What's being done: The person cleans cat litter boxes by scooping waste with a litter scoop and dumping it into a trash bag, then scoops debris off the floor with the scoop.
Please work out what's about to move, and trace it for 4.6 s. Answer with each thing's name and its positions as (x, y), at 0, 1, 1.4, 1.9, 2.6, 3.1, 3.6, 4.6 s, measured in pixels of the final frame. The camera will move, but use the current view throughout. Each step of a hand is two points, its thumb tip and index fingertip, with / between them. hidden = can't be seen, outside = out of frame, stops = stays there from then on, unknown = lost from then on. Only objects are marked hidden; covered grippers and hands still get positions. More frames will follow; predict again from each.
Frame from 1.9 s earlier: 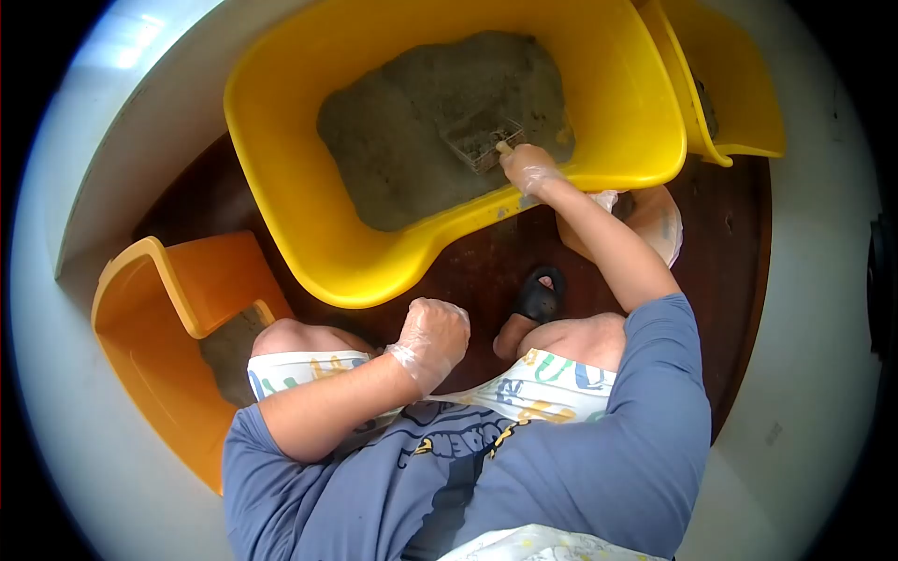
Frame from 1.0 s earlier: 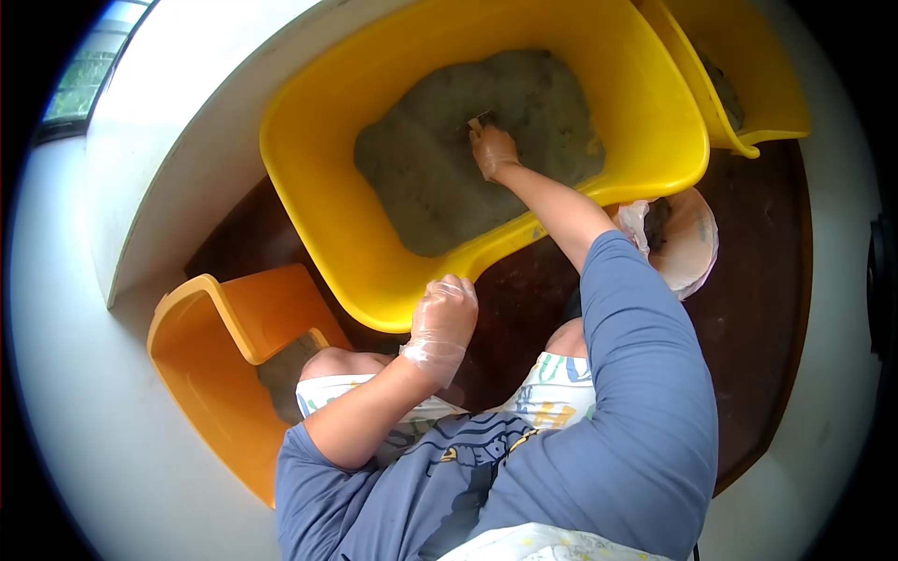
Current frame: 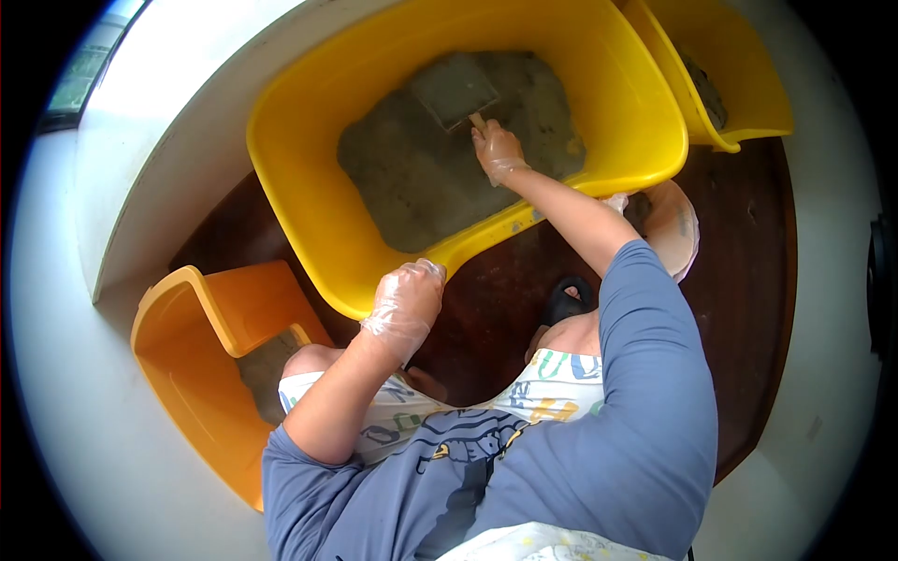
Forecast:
metal litter scoop with wooden handle: (460, 98) (457, 104) (458, 107) (595, 94) (681, 254) (682, 250) (752, 193) (471, 217)
left hand: (428, 287)/(425, 283) (421, 287)/(423, 284) (422, 287)/(423, 284) (430, 296)/(431, 294) (438, 295)/(436, 290) (435, 295)/(432, 291) (432, 292)/(433, 289) (437, 301)/(438, 297)
right hand: (473, 129)/(486, 132) (477, 129)/(490, 131) (480, 132)/(494, 134) (629, 145)/(638, 155) (697, 281)/(702, 294) (700, 273)/(704, 275) (781, 206)/(803, 238) (474, 221)/(483, 220)

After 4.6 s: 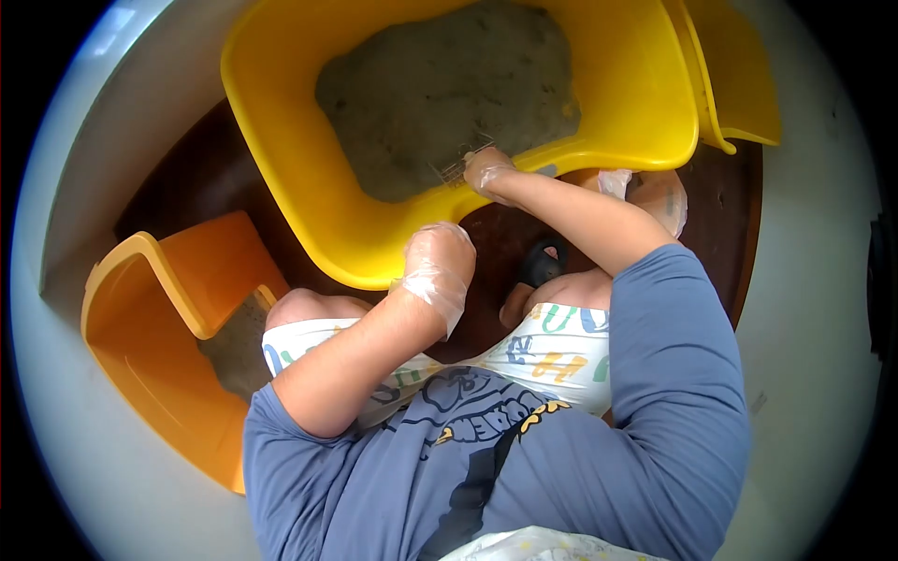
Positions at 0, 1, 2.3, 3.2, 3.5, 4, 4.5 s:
metal litter scoop with wooden handle: (462, 164) (432, 50) (474, 27) (390, 88) (392, 87) (430, 25) (457, 27)
left hand: (441, 255)/(440, 250) (443, 246)/(442, 242) (431, 242)/(429, 240) (452, 250)/(448, 248) (458, 244)/(455, 242) (439, 244)/(438, 243) (429, 241)/(428, 239)
right hand: (466, 169)/(473, 169) (433, 68)/(443, 73) (480, 59)/(490, 66) (395, 109)/(404, 110) (390, 97)/(399, 100) (437, 61)/(450, 66) (461, 61)/(474, 66)

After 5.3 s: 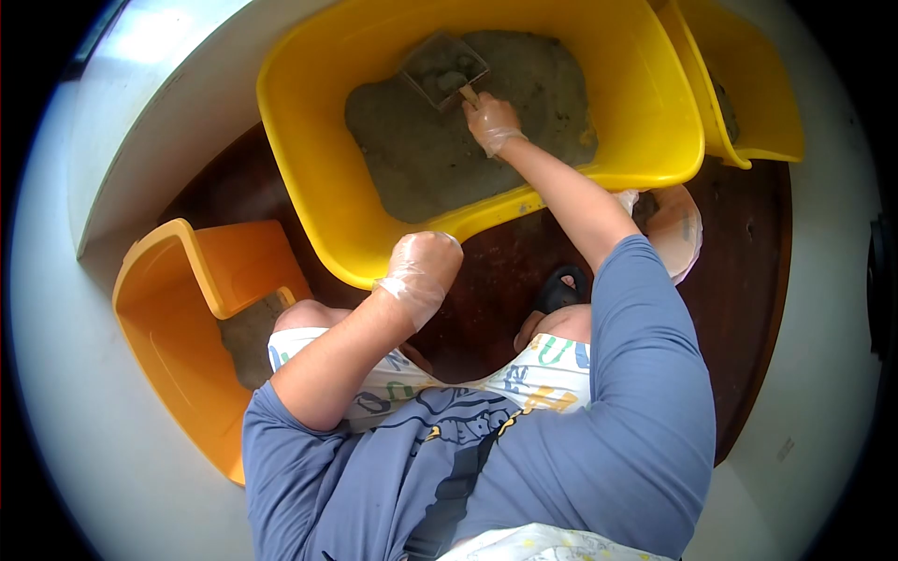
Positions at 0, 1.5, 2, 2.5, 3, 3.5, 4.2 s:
metal litter scoop with wooden handle: (449, 74) (700, 261) (701, 245) (759, 170) (557, 164) (569, 148) (546, 88)
right hand: (466, 104)/(479, 106) (713, 277)/(715, 304) (707, 269)/(709, 272) (782, 186)/(802, 222) (608, 173)/(600, 167) (578, 142)/(589, 154) (552, 98)/(555, 104)

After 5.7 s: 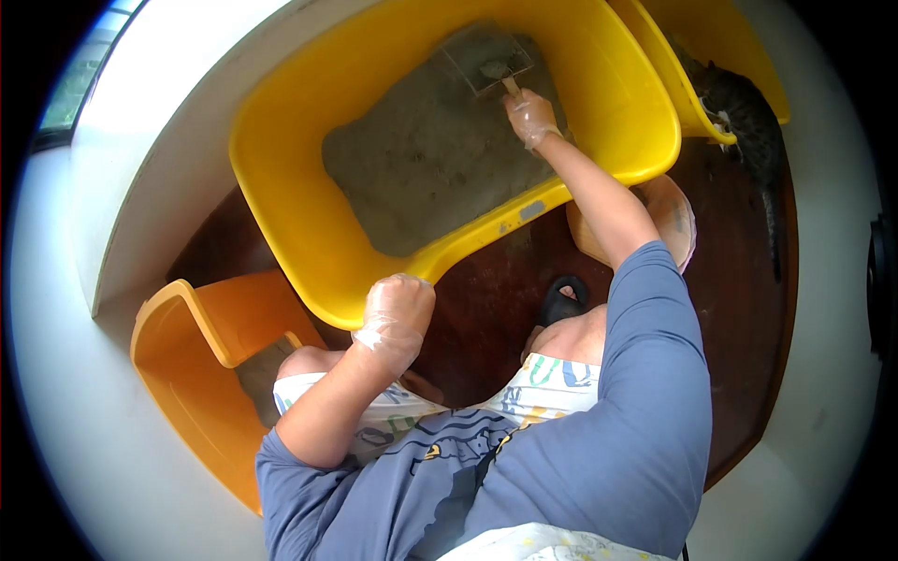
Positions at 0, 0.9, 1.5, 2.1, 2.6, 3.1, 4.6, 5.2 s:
metal litter scoop with wooden handle: (492, 66) (483, 140) (471, 114) (462, 67) (470, 59) (450, 99) (697, 215) (688, 234)
right hand: (505, 96)/(516, 103) (494, 161)/(501, 162) (475, 128)/(484, 132) (468, 98)/(482, 105) (479, 93)/(492, 99) (470, 132)/(484, 134) (730, 261)/(732, 282) (705, 266)/(713, 274)

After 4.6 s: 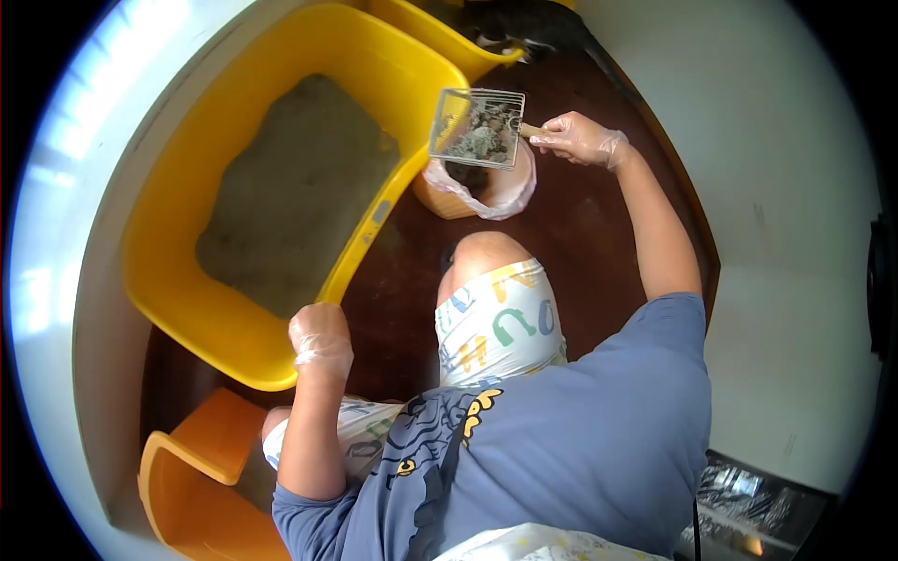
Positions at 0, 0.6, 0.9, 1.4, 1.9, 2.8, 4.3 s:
metal litter scoop with wooden handle: (485, 129) (502, 148) (499, 160) (506, 62) (347, 161) (283, 252) (283, 260)
right hand: (533, 140)/(549, 155) (531, 161)/(544, 163) (527, 171)/(531, 166) (551, 78)/(564, 78) (372, 149)/(374, 137) (299, 235)/(302, 235) (303, 247)/(312, 235)

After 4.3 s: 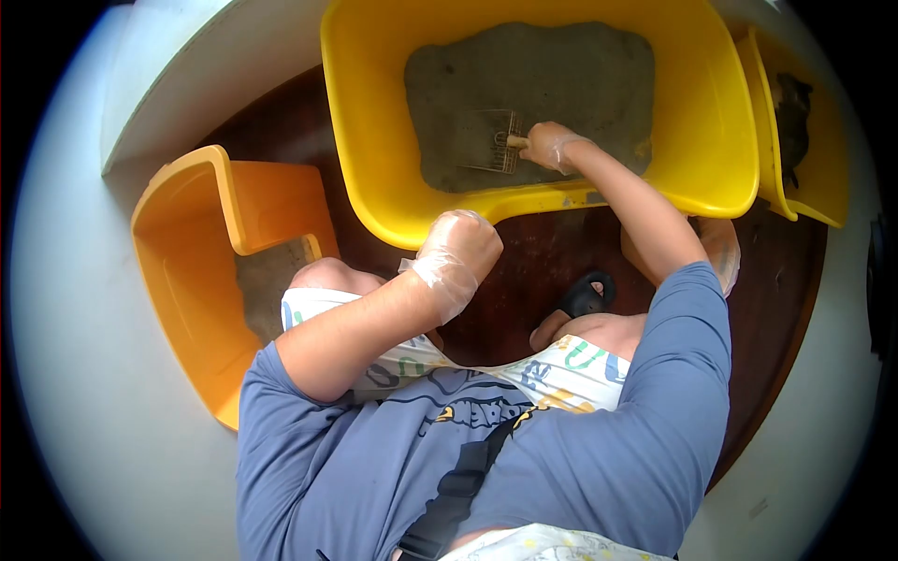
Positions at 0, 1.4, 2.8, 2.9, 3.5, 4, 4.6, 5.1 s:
metal litter scoop with wooden handle: (492, 142) (481, 51) (648, 83) (646, 84) (641, 53) (595, 63) (655, 86) (648, 80)
right hand: (522, 152)/(537, 152) (482, 87)/(494, 95) (645, 85)/(654, 100) (642, 90)/(648, 102) (639, 80)/(642, 87) (603, 94)/(609, 103) (670, 95)/(673, 108) (649, 82)/(650, 104)

